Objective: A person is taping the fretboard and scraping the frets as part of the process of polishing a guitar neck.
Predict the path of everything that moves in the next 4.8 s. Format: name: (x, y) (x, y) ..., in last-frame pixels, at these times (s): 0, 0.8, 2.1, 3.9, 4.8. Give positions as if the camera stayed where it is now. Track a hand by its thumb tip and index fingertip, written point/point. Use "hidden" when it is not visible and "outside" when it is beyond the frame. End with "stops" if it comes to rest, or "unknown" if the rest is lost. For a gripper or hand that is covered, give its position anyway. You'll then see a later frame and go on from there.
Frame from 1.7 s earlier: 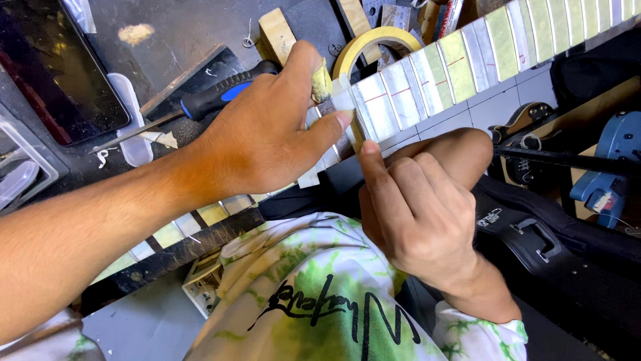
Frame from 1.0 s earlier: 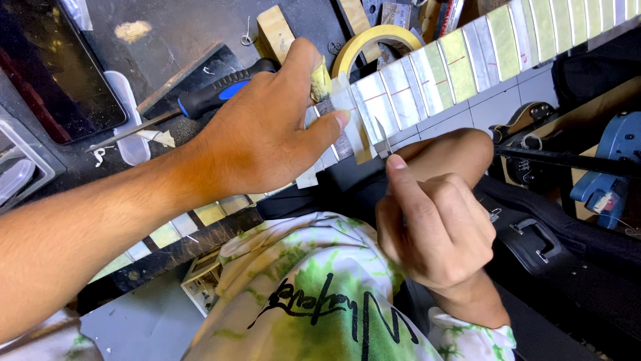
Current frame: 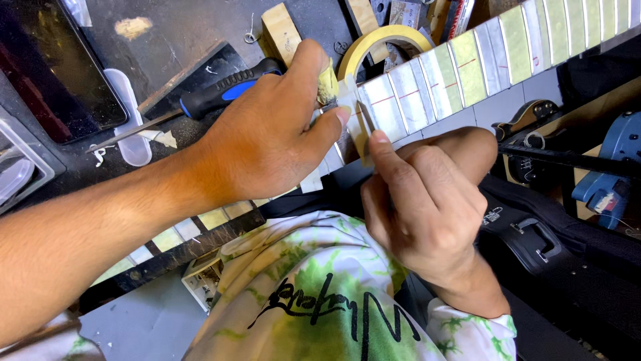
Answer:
small flat metal file: (367, 119) (390, 162) (398, 177) (483, 204) (530, 89)
left hand: (342, 112)/(317, 90) (347, 123)/(315, 93) (357, 151)/(316, 93) unknown
right hand: (381, 160)/(376, 139) (399, 199)/(396, 183) (420, 201)/(407, 183) (484, 213)/(486, 200) (515, 81)/(527, 73)

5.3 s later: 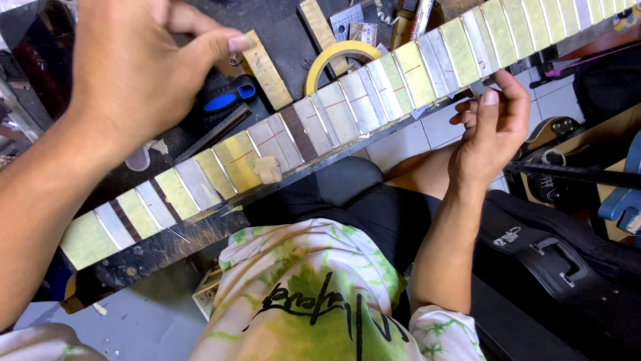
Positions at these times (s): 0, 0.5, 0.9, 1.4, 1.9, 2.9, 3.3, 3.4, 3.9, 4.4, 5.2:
white masking tape strip with red line: (267, 169) (267, 169) (267, 169) (275, 180) (296, 192) (298, 159) (302, 133) (301, 132) (300, 133) (300, 133) (306, 139)
left hand: (247, 37)/(225, 44) (248, 33)/(255, 39) (223, 115)/(238, 83) (259, 193)/(286, 150) (275, 202)/(295, 177) (280, 134)/(270, 100) (287, 102)/(269, 55) (289, 99)/(263, 52) (289, 97)/(259, 45) (287, 97)/(262, 54) (289, 91)/(255, 53)
right hand: (491, 93)/(498, 77) (392, 172)/(395, 160) (275, 193)/(282, 148) (291, 197)/(296, 193) (307, 204)/(307, 198) (312, 183)/(324, 178) (316, 164)/(330, 159) (316, 163)/(331, 159) (314, 164)/(329, 159) (317, 167)/(328, 156) (333, 96)/(311, 3)

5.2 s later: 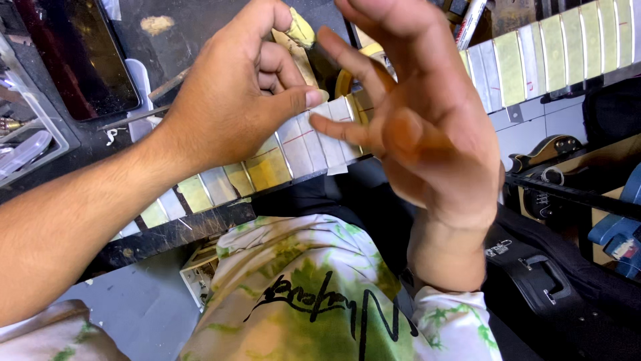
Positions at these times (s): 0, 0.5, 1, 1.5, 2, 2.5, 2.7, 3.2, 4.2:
small flat metal file: (515, 114) (515, 114) (515, 114) (524, 117) (565, 158) (365, 153) (344, 140) (332, 139) (349, 213)
left hand: (322, 93)/(293, 49) (312, 77)/(296, 49) (342, 121)/(316, 49) (336, 128)/(318, 55) (354, 139)/(364, 129) (351, 193)/(324, 77) (314, 89)/(295, 63) (303, 96)/(287, 57) (314, 112)/(294, 64)
right hand: (396, 125)/(371, 5) (392, 182)/(367, 11) (541, 152)/(554, 140) (530, 130)/(552, 130) (562, 191)/(591, 174) (393, 176)/(398, 149) (373, 162)/(369, 143) (355, 163)/(350, 145) (379, 230)/(367, 219)

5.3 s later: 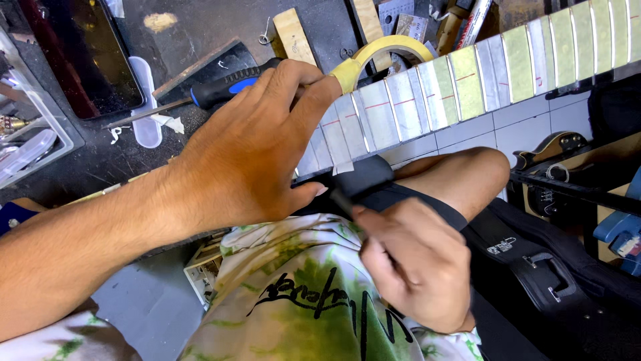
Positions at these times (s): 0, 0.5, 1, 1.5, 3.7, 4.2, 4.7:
small flat metal file: (343, 202) (381, 214) (383, 205) (365, 170) (318, 177) stops
left hand: (318, 192)/(335, 94) (349, 162)/(369, 183) (321, 112)/(367, 137) (214, 24)/(233, 9) (278, 33)/(275, 33) (231, 55)/outside (275, 59)/(271, 35)
right hand: (369, 223)/(359, 212) (402, 219)/(385, 208) (405, 217)/(391, 207) (376, 178)/(376, 166) (332, 191)/(327, 174) (327, 177)/(319, 167) (325, 168)/(322, 183)

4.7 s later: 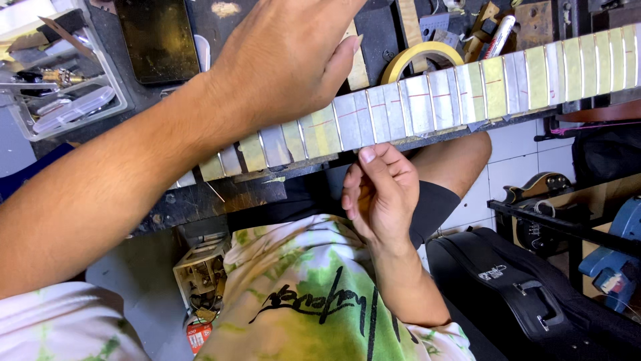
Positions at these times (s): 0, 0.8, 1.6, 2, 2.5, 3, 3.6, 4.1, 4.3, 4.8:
white masking tape strip with red line: (349, 121) (349, 121) (355, 132) (351, 126) (351, 98) hidden hidden hidden hidden hidden
left hand: (351, 40)/(356, 17) (354, 159)/(362, 161) (345, 142)/(351, 138) (334, 159)/(315, 141) (281, 125)/(274, 119) (278, 119)/(262, 100) (222, 207)/(227, 171) (238, 201)/(215, 213) (247, 211)/(216, 228) (328, 267)/(313, 146)
right hand: (365, 151)/(361, 165) (372, 163)/(369, 180) (369, 156)/(368, 166) (366, 155)/(379, 124) (376, 107)/(377, 112) unknown

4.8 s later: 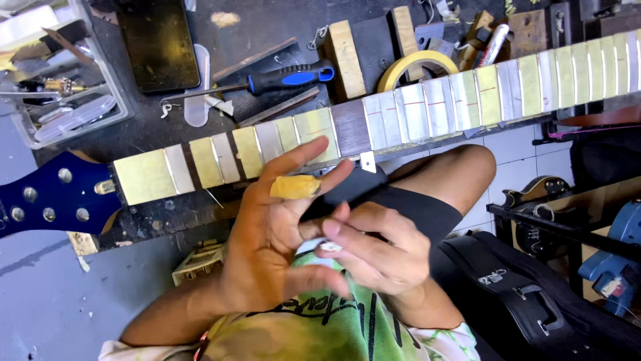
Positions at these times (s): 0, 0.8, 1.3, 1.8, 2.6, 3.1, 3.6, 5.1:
yellow masking tape strip: (287, 133) (287, 133) (294, 141) (298, 151) (277, 103) (287, 118) (273, 103) (298, 141)
left hand: (328, 271)/(313, 153) (239, 209)/(220, 208) (267, 172)/(264, 178) (277, 175)/(277, 146) (297, 54)/(286, 42) (294, 122)/(311, 101) (299, 127)/(304, 93) (277, 122)/(244, 99)
right hand: (328, 252)/(334, 226) (320, 181)/(313, 180) (307, 169)/(306, 182) (310, 179)/(307, 181) (358, 220)/(356, 220) (359, 221)/(360, 220) (354, 221)/(353, 220) (363, 207)/(363, 205)

